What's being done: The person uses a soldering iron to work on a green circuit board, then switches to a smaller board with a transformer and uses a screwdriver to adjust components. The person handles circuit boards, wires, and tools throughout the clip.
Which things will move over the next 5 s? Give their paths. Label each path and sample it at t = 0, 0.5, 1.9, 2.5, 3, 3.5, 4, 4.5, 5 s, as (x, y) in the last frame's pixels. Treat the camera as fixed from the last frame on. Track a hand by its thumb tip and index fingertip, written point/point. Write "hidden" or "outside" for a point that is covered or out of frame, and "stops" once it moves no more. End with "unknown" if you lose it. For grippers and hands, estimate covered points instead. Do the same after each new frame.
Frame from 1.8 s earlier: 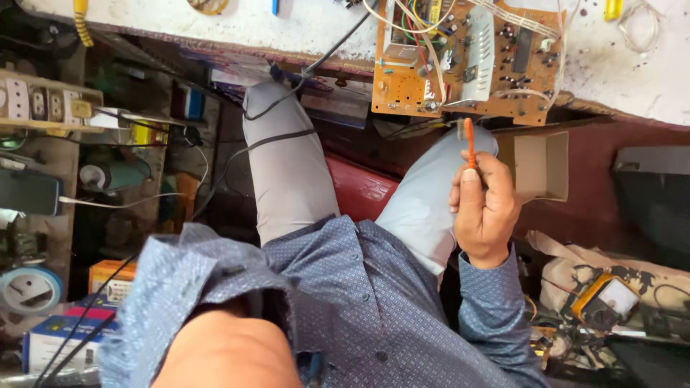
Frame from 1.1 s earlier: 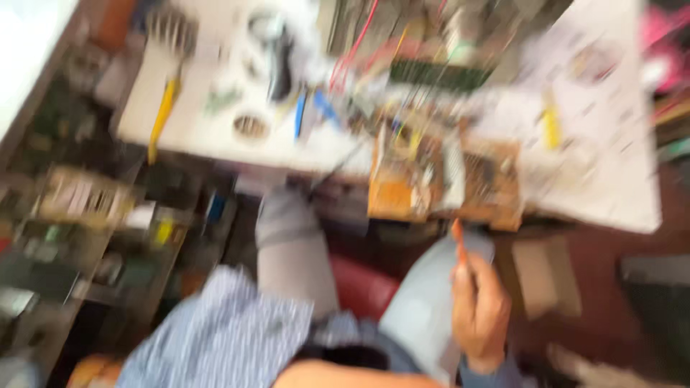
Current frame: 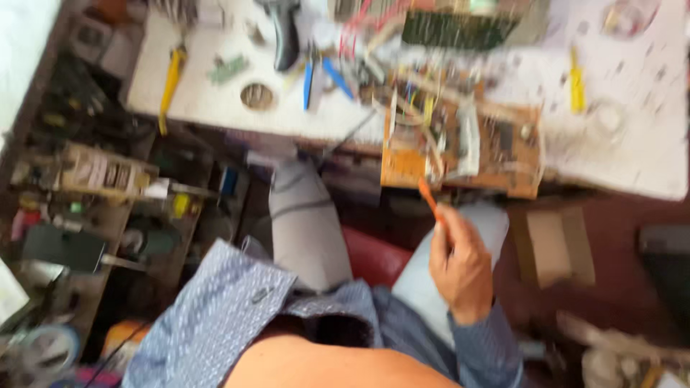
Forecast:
orange toothbrush: (436, 209) (437, 208) (419, 202) (410, 222) (423, 202) (414, 193) (403, 189) (438, 217) (414, 172)
large brown circuit board: (461, 140) (461, 140) (453, 143) (453, 147) (451, 148) (450, 146) (449, 143) stops
left hand: (453, 374)/(466, 336) (471, 347)/(489, 308) (376, 178)/(387, 179) (378, 183)/(389, 177) (375, 181)/(388, 180) (374, 180)/(388, 180) (376, 180)/(390, 182) (387, 183)/(388, 171) (385, 177)/(387, 173)
right hand: (442, 215)/(444, 196) (439, 230)/(443, 211) (418, 220)/(423, 196) (410, 228)/(413, 217) (429, 214)/(426, 201) (422, 205)/(419, 193) (416, 206)/(412, 192) (440, 226)/(444, 215) (415, 198)/(416, 175)

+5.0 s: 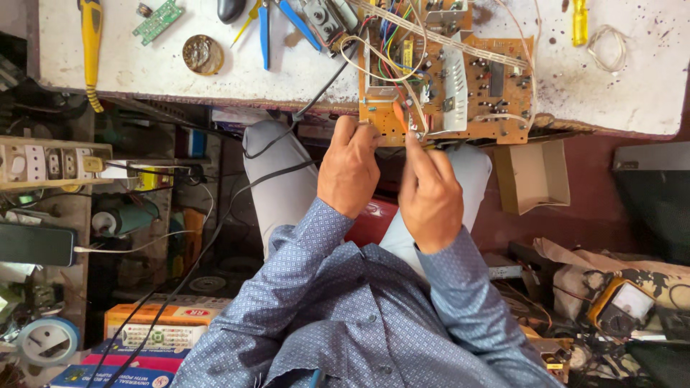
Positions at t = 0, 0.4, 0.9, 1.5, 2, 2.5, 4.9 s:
orange toothbrush: (408, 133) (404, 127) (387, 130) (364, 133) (349, 99) (352, 161) hidden
left hand: (373, 141)/(374, 136) (372, 144)/(375, 138) (377, 145)/(371, 138) (376, 149)/(357, 122) (376, 150)/(369, 138) (374, 152)/(364, 141) (255, 37)/(243, 33)
right hand: (411, 163)/(410, 136) (401, 157)/(402, 131) (398, 148)/(395, 138) (374, 163)/(373, 130) (358, 144)/(365, 104) (376, 181)/(374, 153) unknown

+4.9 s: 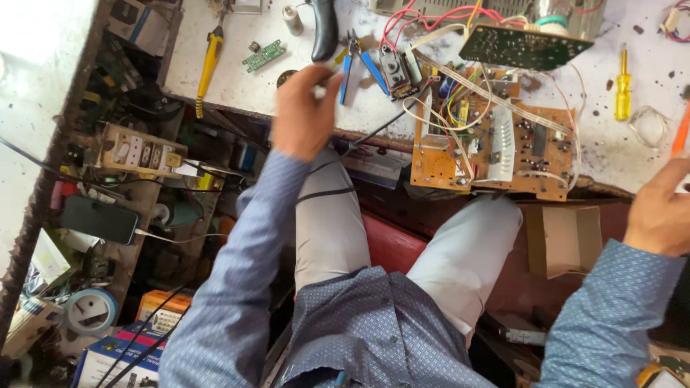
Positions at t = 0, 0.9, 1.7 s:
gray flyback transformer with red wires: (399, 71) (339, 125) (434, 172)
left hand: (338, 76)/(328, 72) (340, 110)/(313, 92) (408, 136)/(443, 155)

